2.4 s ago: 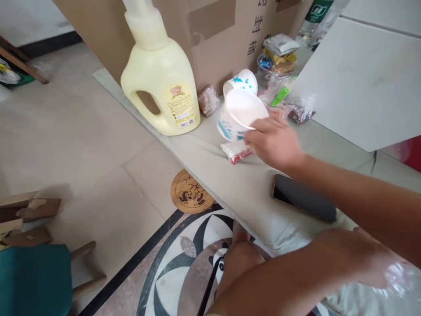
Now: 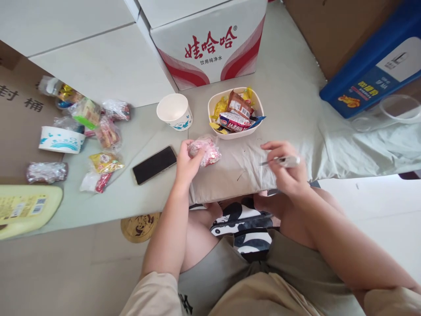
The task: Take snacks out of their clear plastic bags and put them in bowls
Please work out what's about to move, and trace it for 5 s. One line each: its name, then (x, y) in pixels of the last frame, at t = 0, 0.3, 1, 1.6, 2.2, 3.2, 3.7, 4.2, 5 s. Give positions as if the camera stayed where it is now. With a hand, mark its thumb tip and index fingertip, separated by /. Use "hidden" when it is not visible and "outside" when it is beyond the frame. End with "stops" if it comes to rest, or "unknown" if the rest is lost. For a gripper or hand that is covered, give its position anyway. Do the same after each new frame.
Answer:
clear plastic wrapper: (205, 152) (218, 160) (221, 166) (220, 176) (226, 168) (229, 161) (231, 164) (225, 161) (219, 165)
red and white snack packet: (207, 153) (225, 162) (231, 165) (231, 166) (237, 158) (241, 159) (275, 137) (211, 86) (259, 76)
white utility knife: (283, 162) (265, 145) (268, 141) stops
left hand: (203, 149)/(196, 145) (202, 150)/(201, 153) (201, 158)/(200, 152) (220, 178)/(212, 175) (218, 177)/(219, 155) (222, 152)/(221, 161) (205, 146)/(204, 156) (205, 144)/(201, 155) (201, 146)/(197, 157)
right hand: (267, 162)/(261, 163) (264, 148)/(256, 135) (253, 169)/(243, 163) (244, 173)/(233, 163) (235, 177)/(234, 158) (235, 175)/(244, 168) (289, 135)/(270, 131) (205, 72)/(203, 86) (252, 68)/(248, 74)

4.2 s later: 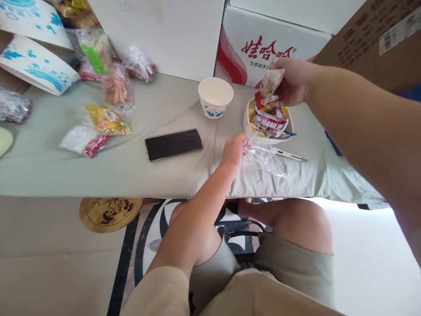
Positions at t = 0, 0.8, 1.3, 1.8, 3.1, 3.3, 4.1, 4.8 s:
clear plastic wrapper: (264, 158) (260, 160) (255, 157) (247, 159) (274, 169) (270, 169) (260, 178) (282, 183)
red and white snack packet: (270, 87) (309, 97) (290, 118) stops
left hand: (245, 137)/(240, 146) (243, 137)/(239, 146) (239, 134)/(239, 142) (216, 135)/(213, 128) (247, 151)/(241, 154) (250, 148)/(240, 147) (230, 175)/(239, 159) (271, 151)/(263, 144)
right hand: (270, 72)/(266, 83) (308, 87)/(302, 91) (300, 108)/(305, 110) (277, 181)/(273, 181) (312, 161)/(309, 165) (302, 168)/(307, 162) (286, 192)/(284, 167) (281, 195)/(279, 188)

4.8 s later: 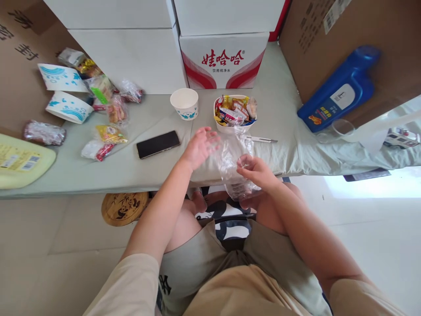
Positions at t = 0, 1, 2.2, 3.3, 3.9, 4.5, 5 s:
clear plastic wrapper: (234, 161) (234, 169) (236, 146) hidden hidden hidden hidden
red and white snack packet: (251, 108) (251, 108) (251, 108) (251, 108) (285, 94) (294, 71) (294, 71)
cream bowl filled with snacks: (235, 113) (235, 113) (235, 113) (235, 113) (267, 100) (279, 78) (279, 78)
left hand: (211, 135)/(215, 132) (227, 157)/(227, 159) (226, 146)/(219, 141) (200, 86)/(199, 90) (262, 115)/(268, 104) (259, 126)/(256, 132) (237, 155)/(235, 160)
right hand: (234, 170)/(237, 166) (246, 163)/(243, 161) (242, 154)/(243, 142) (237, 150)/(234, 147) (273, 145)/(270, 143) (269, 110)/(266, 111) (259, 106)/(260, 104)

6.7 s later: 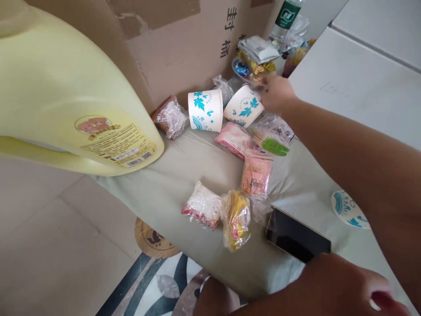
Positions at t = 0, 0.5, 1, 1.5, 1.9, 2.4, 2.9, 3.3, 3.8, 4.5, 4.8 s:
clear plastic bowl: (250, 72) (252, 77) (254, 67) (300, 102) outside outside outside stops
yellow snack packet: hidden hidden hidden hidden (290, 169) (290, 169) (302, 185) outside (383, 266) outside (385, 287)
clear plastic wrapper: hidden hidden hidden hidden (290, 169) (290, 169) (302, 185) outside (385, 268) outside (387, 289)
bunch of wrapped blue and silver snacks: (255, 54) (258, 63) (265, 63) (328, 106) (321, 149) stops
white paper bowl with blue leaf pattern: (243, 106) (236, 96) stops
right hand: (258, 96)/(254, 89) (246, 94)/(250, 98) (285, 72)/(281, 75) (384, 86)/(363, 102) unknown

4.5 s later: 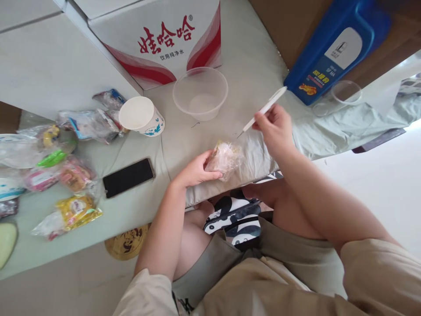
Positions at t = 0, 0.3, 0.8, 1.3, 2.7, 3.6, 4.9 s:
white utility knife: (263, 111) (246, 122) (242, 120) stops
yellow snack packet: (225, 160) (215, 148) (208, 171) (202, 161) (210, 152) (234, 101) (194, 84)
clear plastic wrapper: (226, 160) (217, 147) (206, 167) (197, 157) (212, 165) (205, 157) (214, 155)
left hand: (224, 175)/(223, 154) (211, 162)/(206, 148) (190, 153)/(190, 155) (158, 145)/(162, 148) (193, 165)/(195, 160) (174, 152)/(173, 154) (211, 188)/(210, 171)
right hand: (253, 112)/(254, 113) (247, 124)/(246, 111) (221, 165)/(210, 161) (219, 158)/(216, 160) (224, 172)/(221, 168) (229, 116)/(229, 100) (230, 167)/(226, 169)

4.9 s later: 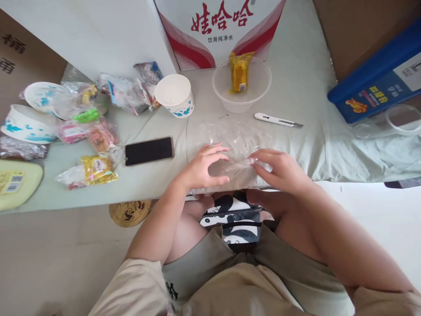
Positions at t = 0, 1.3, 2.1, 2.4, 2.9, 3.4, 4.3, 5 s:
clear plastic wrapper: (234, 149) (234, 141) (233, 169) (242, 173) (232, 150) (236, 154) (232, 144) (237, 156)
left hand: (228, 180)/(230, 164) (196, 136)/(197, 141) (203, 149)/(208, 135) (221, 157)/(220, 142) (230, 150)/(230, 149) (227, 150)/(226, 152) (228, 152)/(228, 144) (221, 143)/(218, 152)
right hand: (253, 164)/(247, 166) (277, 139)/(275, 130) (247, 175)/(238, 172) (238, 167)/(235, 156) (237, 150)/(236, 139) (254, 146)/(251, 149) (251, 139)/(245, 128) (257, 140)/(262, 147)

